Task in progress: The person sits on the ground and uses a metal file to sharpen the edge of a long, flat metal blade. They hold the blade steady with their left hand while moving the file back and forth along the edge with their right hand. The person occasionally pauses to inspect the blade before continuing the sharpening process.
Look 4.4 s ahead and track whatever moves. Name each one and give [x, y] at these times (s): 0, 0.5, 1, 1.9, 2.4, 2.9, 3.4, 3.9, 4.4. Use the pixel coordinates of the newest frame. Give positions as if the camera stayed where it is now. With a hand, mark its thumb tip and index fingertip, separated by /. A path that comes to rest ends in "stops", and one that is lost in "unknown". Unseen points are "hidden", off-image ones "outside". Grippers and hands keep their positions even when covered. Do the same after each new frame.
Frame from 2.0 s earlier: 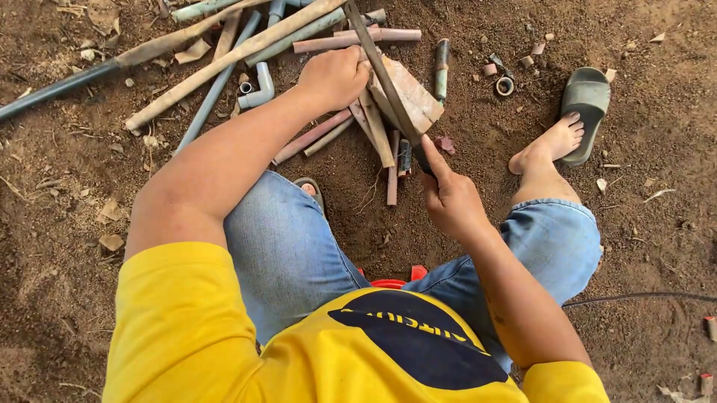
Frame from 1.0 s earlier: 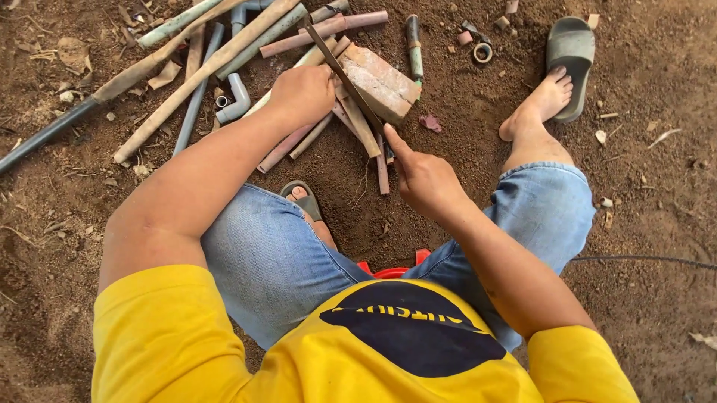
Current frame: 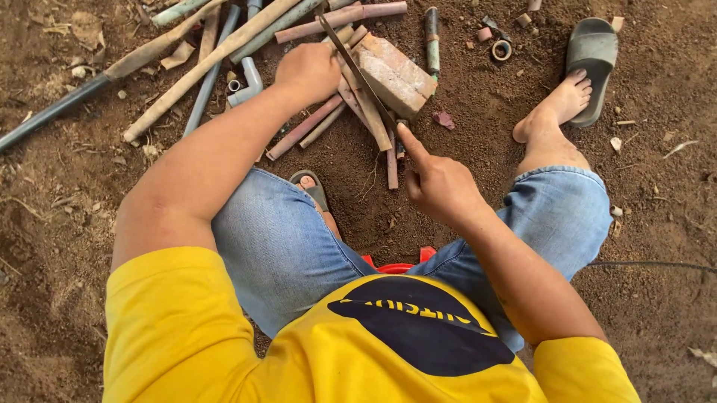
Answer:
hand saw with black handle: [363, 82] [361, 80] [373, 76] [366, 74] [362, 77] [360, 77] [365, 91] [361, 62] [355, 69]
brownish-pink plastic pipe: hidden hidden hidden hidden [294, 86] [283, 85] [282, 77] [281, 69] [283, 74]
left hand: [331, 59]/[330, 71] [338, 71]/[332, 78] [342, 54]/[335, 67] [336, 58]/[334, 59] [332, 61]/[322, 73] [320, 57]/[311, 71] [336, 47]/[329, 57] [319, 34]/[319, 35] [314, 29]/[316, 33]
right hand: [417, 172]/[406, 125] [418, 168]/[407, 122] [423, 161]/[413, 116] [418, 161]/[409, 117] [412, 161]/[406, 119] [412, 159]/[398, 116] [411, 162]/[398, 125] [413, 152]/[404, 109] [409, 158]/[397, 113]

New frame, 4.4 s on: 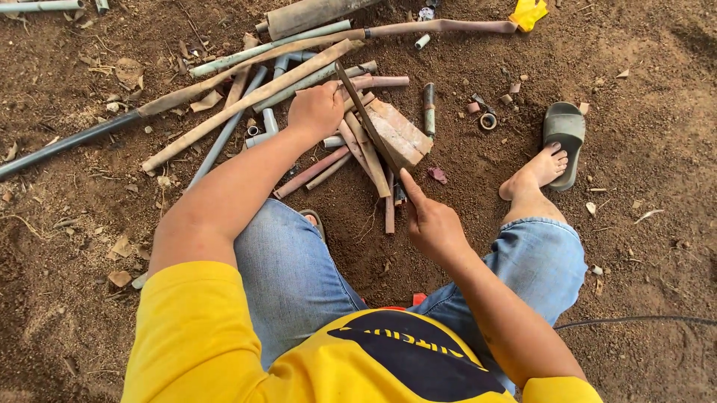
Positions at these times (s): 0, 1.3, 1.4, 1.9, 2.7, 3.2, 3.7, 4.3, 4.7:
hand saw with black handle: [371, 127] [372, 129] [373, 127] [381, 125] [429, 137] [422, 122] [433, 160] [434, 133] [435, 118]
brownish-pink plastic pipe: [305, 125] [288, 131] [291, 131] [299, 137] [336, 165] [366, 168] [370, 152] [375, 130] [367, 152]
left hand: [337, 92]/[337, 95] [342, 104]/[336, 112] [350, 117]/[346, 124] [361, 115]/[356, 121] [380, 140]/[382, 151] [416, 143]/[407, 142] [406, 119]/[405, 119] [384, 76]/[398, 83] [387, 99]/[393, 110]
right hand: [413, 206]/[404, 166] [414, 207]/[405, 168] [413, 206]/[406, 165] [417, 202]/[412, 163] [446, 204]/[451, 168] [430, 206]/[441, 169] [433, 177]/[437, 159] [423, 155]/[425, 138] [433, 154]/[437, 147]

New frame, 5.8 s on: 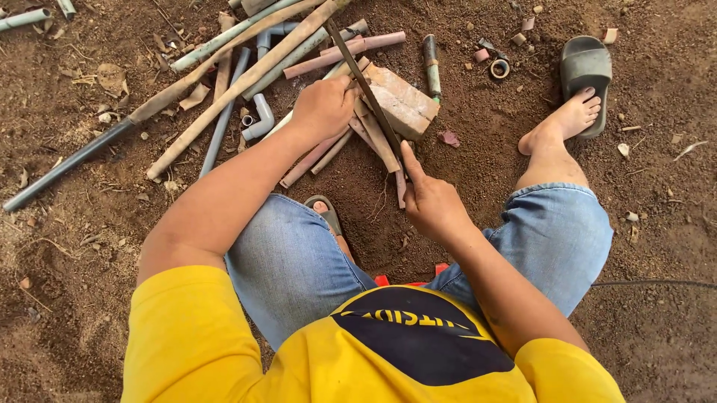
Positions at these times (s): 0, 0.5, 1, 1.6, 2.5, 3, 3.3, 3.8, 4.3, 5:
hand saw with black handle: [370, 96] [378, 91] [364, 99] [368, 102] [411, 32] [392, 24] [381, 29] [383, 31] [375, 52] [378, 50]
brownish-pink plastic pipe: [308, 130] [305, 125] [300, 123] [307, 124] [331, 57] [323, 69] [319, 77] [311, 91] stops
left hand: [349, 91]/[347, 97] [344, 91]/[357, 63] [344, 93]/[338, 99] [348, 90]/[347, 86] [379, 16]/[380, 33] [374, 27]/[368, 40] [362, 22]/[350, 37] [375, 57]/[370, 68] [356, 55]/[348, 67] [366, 62]/[357, 71]
right hand: [413, 192]/[407, 141] [415, 188]/[407, 141] [410, 191]/[399, 143] [411, 193]/[406, 149] [447, 127]/[442, 81] [435, 122]/[430, 78] [432, 128]/[420, 85] [426, 130]/[415, 87] [419, 137]/[403, 94] [420, 136]/[407, 93]

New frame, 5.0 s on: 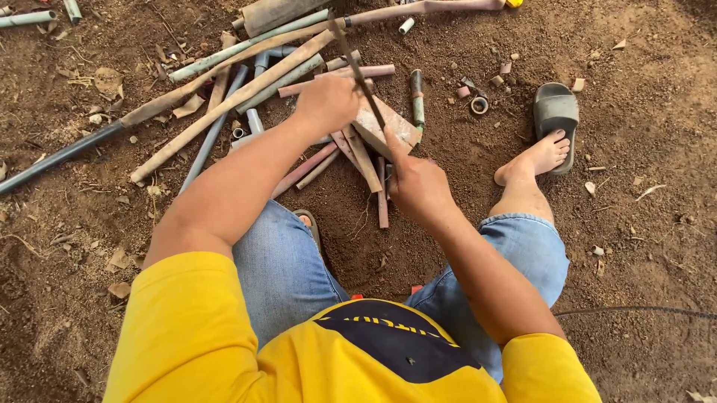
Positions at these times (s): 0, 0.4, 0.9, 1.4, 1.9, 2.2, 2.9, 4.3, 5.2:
hand saw with black handle: [364, 87] [359, 88] [354, 94] [357, 95] [365, 89] [360, 88] [355, 102] [362, 99] [360, 98]
brownish-pink plastic pipe: [298, 116] [293, 121] [297, 125] [297, 134] [300, 133] [297, 132] [295, 130] [294, 131] [293, 119]
left hand: [353, 97]/[344, 104] [341, 90]/[340, 106] [342, 98]/[332, 109] [357, 116]/[349, 122] [364, 112]/[354, 118] [356, 109]/[347, 116] [346, 106]/[335, 116] [353, 111]/[342, 119] [347, 95]/[337, 104]
right hand: [399, 167]/[389, 128] [396, 168]/[389, 128] [390, 173]/[382, 136] [394, 173]/[385, 137] [387, 170]/[389, 133] [388, 170]/[388, 132] [385, 186]/[380, 141] [387, 176]/[385, 138] [391, 184]/[386, 139]

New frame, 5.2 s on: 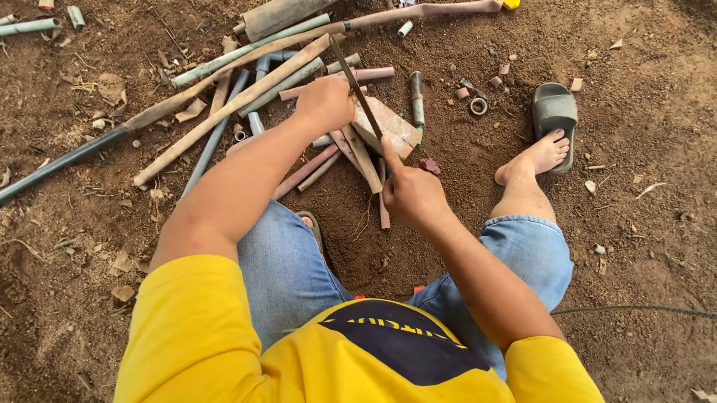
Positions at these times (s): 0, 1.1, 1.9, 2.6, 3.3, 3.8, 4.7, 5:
hand saw with black handle: [362, 98] [364, 98] [364, 114] [356, 106] [364, 93] [396, 74] [357, 104] [358, 98]
brownish-pink plastic pipe: [296, 121] [298, 130] [302, 140] [290, 119] [296, 131] [300, 113] [285, 113] [283, 111]
left hand: [349, 96]/[339, 106] [357, 111]/[347, 120] [359, 124]/[350, 124] [334, 94]/[326, 103] [356, 101]/[347, 115] [345, 86]/[348, 88] [336, 84]/[331, 89] [337, 82]/[329, 96]
right hand: [393, 184]/[388, 140] [394, 181]/[390, 138] [390, 184]/[385, 146] [388, 188]/[381, 142] [391, 181]/[390, 136] [405, 161]/[420, 122] [393, 159]/[382, 147] [393, 157]/[379, 149]

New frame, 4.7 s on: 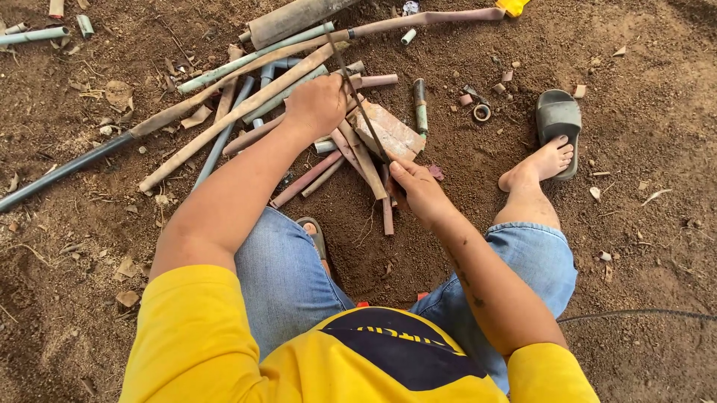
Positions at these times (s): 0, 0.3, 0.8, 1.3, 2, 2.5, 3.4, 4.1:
hand saw with black handle: [360, 107] [360, 102] [370, 96] [368, 99] [370, 98] [366, 98] [362, 105] [370, 100]
left hand: [339, 88]/[334, 93] [340, 87]/[332, 100] [353, 96]/[348, 100] [358, 88]/[344, 104] [367, 100]/[362, 96] [360, 86]/[351, 95] [346, 91]/[338, 98] [359, 108]/[352, 109]

